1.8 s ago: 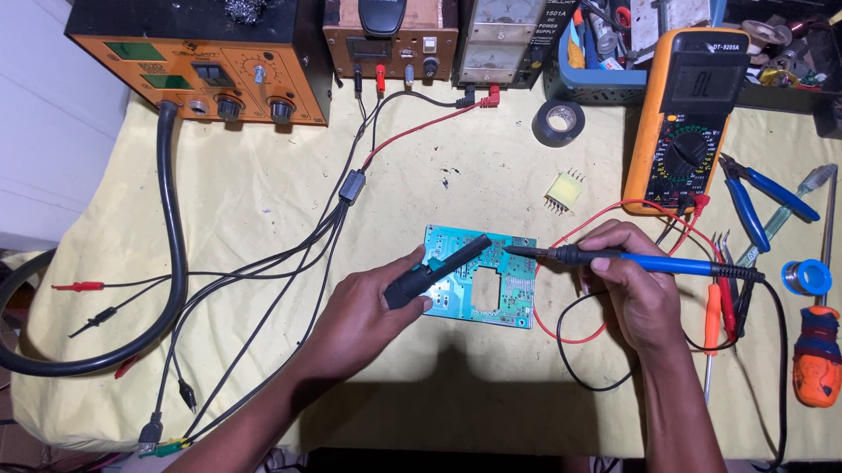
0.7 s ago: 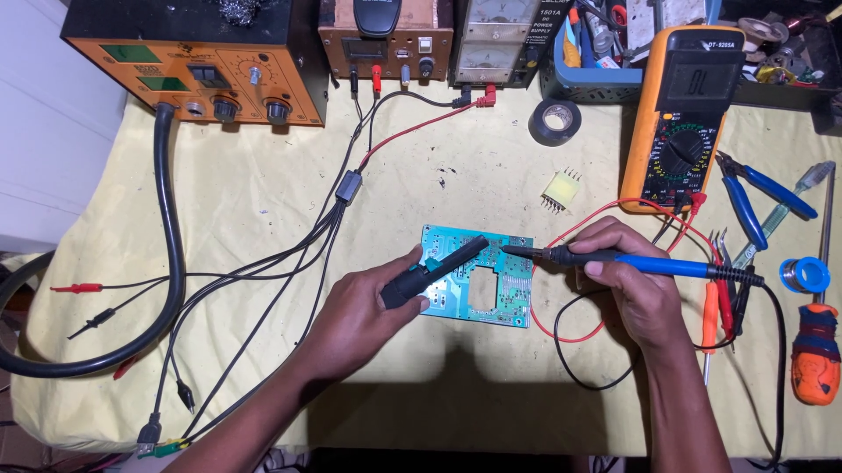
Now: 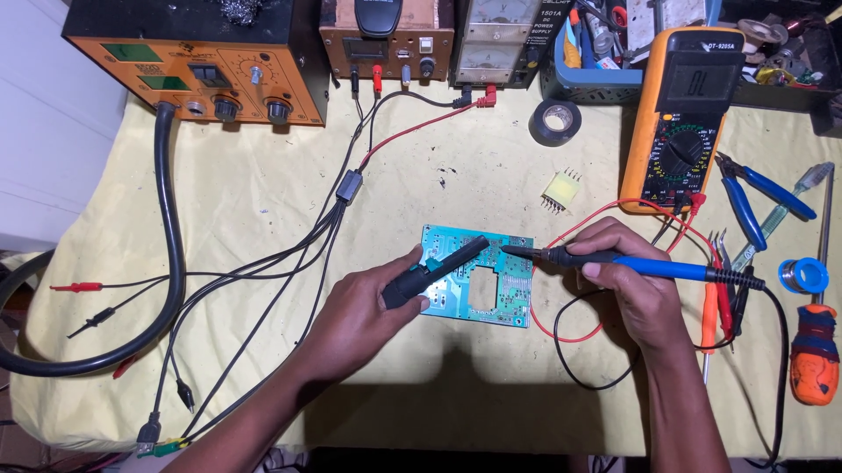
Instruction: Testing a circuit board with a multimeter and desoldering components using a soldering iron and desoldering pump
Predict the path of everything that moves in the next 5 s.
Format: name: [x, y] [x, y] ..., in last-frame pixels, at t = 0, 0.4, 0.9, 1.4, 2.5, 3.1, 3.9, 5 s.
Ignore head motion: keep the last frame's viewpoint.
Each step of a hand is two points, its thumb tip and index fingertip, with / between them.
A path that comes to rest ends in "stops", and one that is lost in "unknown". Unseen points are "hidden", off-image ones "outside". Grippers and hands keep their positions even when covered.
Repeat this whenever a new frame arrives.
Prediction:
black and teal desoldering pump: [414, 280] [415, 280] [415, 281] [414, 281] [413, 279] [388, 238] [382, 192] [440, 186]
left hand: [418, 307]/[418, 258] [418, 308]/[416, 257] [419, 307]/[417, 257] [419, 308]/[417, 256] [419, 303]/[417, 252] [409, 260]/[389, 232] [402, 175]/[402, 159] [444, 172]/[452, 155]

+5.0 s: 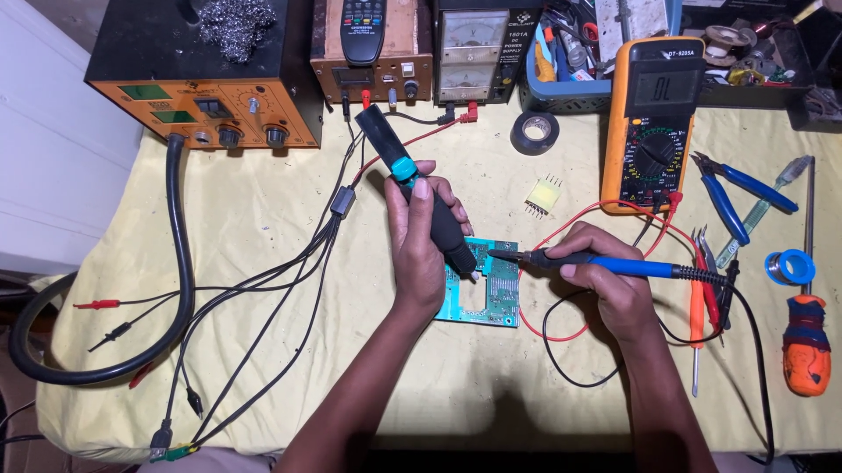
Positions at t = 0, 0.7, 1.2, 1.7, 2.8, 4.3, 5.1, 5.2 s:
blue soldering iron: [605, 265] [605, 265] [629, 257] [662, 249] [643, 273] [605, 275] stops
black and teal desoldering pump: [421, 197] [426, 192] [456, 196] [415, 231] [426, 366] [367, 263] [400, 257] [401, 260]
left hand: [422, 184]/[431, 168] [433, 184]/[437, 175] [476, 197]/[473, 188] [416, 220]/[443, 214] [434, 385]/[470, 370] [386, 245]/[364, 234] [426, 280]/[404, 243] [426, 282]/[401, 239]
right hand: [565, 275]/[549, 255] [564, 275]/[547, 255] [602, 264]/[585, 243] [643, 258]/[627, 233] [618, 283]/[598, 262] [572, 282]/[557, 261] stops

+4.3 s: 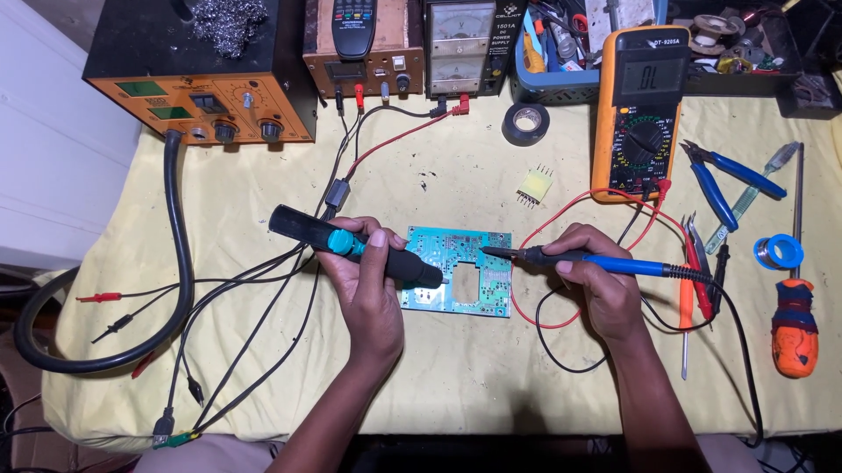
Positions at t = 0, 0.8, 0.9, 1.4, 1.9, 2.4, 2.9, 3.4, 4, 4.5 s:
black and teal desoldering pump: [360, 251] [394, 247] [395, 250] [400, 256] stops
left hand: [378, 233]/[357, 223] [419, 268]/[398, 234] [419, 271]/[396, 229] [419, 268]/[405, 228] stops

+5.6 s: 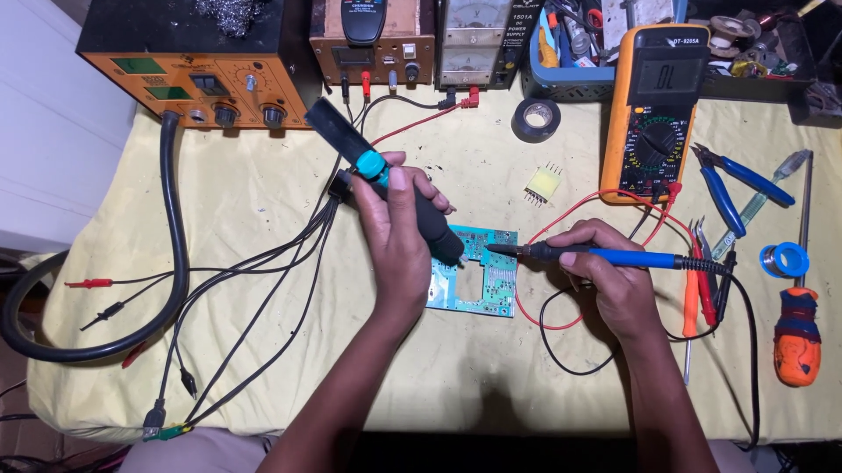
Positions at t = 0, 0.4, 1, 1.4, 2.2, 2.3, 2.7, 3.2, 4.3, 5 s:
blue soldering iron: [603, 256] [604, 257] [604, 256] [619, 253] [669, 251] [670, 250] [672, 252] [651, 240] [550, 279] [547, 279]
black and teal desoldering pump: [391, 185] [417, 179] [422, 181] [455, 173] [426, 392] [433, 374] [374, 435] [384, 317] [403, 274] [404, 274]
left hand: [393, 174]/[397, 155] [424, 170]/[428, 158] [429, 174]/[433, 162] [468, 177]/[468, 164] [431, 406]/[464, 369] [447, 418]/[457, 345] [326, 423]/[423, 468] [437, 315]/[428, 298] [430, 304]/[418, 241] [433, 297]/[422, 234]
right hand: [568, 258]/[555, 243] [569, 257]/[556, 242] [567, 258]/[554, 241] [588, 257]/[575, 236] [650, 250]/[634, 228] [650, 250]/[635, 230] [654, 250]/[637, 229] [620, 240]/[623, 200] [493, 329]/[521, 279] [490, 330]/[517, 281]

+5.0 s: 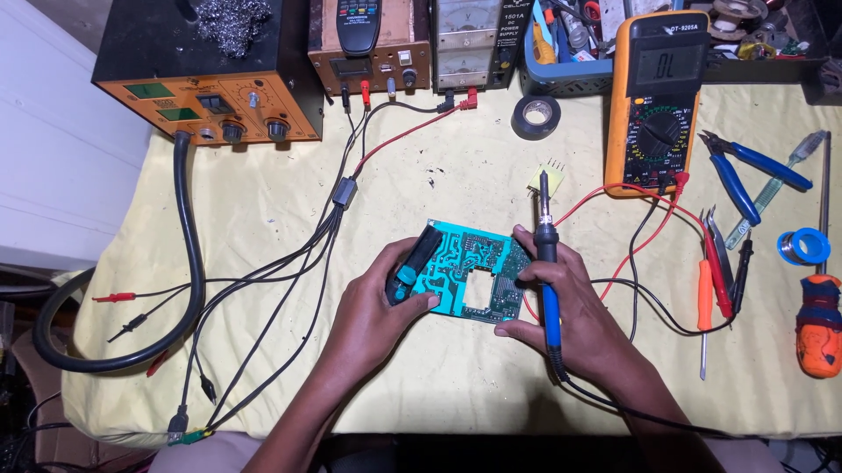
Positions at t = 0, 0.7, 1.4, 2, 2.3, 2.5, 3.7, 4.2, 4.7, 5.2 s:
blue soldering iron: [549, 276] [583, 271] [663, 271] [616, 286] [634, 280] [624, 280] [611, 280] stops
black and teal desoldering pump: [405, 277] [410, 222] [386, 321] [419, 296] [412, 293] [403, 280] stops
green circuit board: [471, 272] [431, 282] [453, 276] [470, 264] stops
left hand: [435, 299]/[422, 236] [403, 245]/[434, 215] [475, 340]/[406, 259] [438, 320]/[443, 238] [435, 317]/[418, 265] [417, 284]/[408, 266] [426, 290]/[408, 253] stops
right hand: [495, 329]/[519, 279] [526, 298]/[551, 270] [646, 262]/[631, 237] [574, 280]/[568, 269] [599, 275]/[590, 263] [586, 274]/[579, 265] [566, 275]/[559, 266] [562, 275]/[557, 267] [562, 278]/[556, 269] [559, 286]/[551, 274]

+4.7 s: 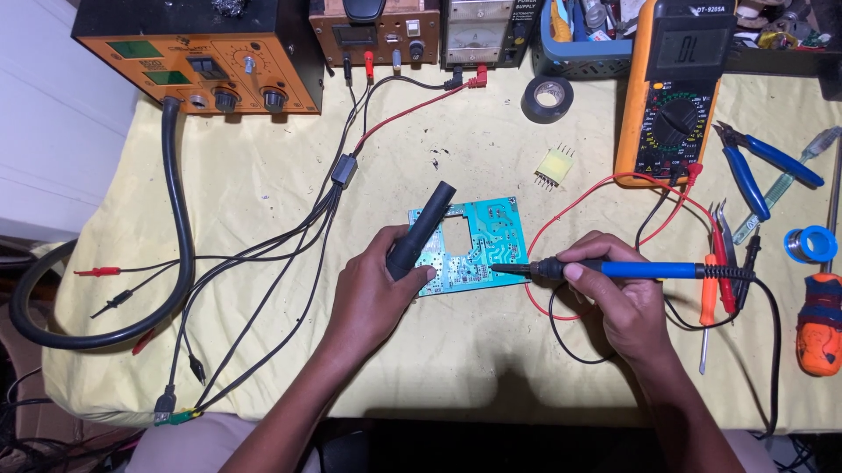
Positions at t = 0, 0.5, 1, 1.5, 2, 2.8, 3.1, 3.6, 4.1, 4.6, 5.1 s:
blue soldering iron: [616, 269] [615, 271] [615, 282] [613, 289] [612, 294] [613, 276] [612, 277] [612, 287] stops
left hand: [430, 273]/[410, 235] [430, 274]/[409, 234] [430, 274]/[408, 235] [430, 273]/[408, 233] [428, 271]/[408, 235] [428, 258]/[414, 219] [428, 259]/[413, 220] [430, 255]/[426, 226] stops
right hand: [567, 266]/[562, 257] [565, 274]/[557, 261] [563, 283]/[553, 269] [559, 288]/[550, 275] [556, 293]/[547, 279] [572, 283]/[562, 267] [571, 282]/[561, 265] [566, 292]/[556, 275] stops

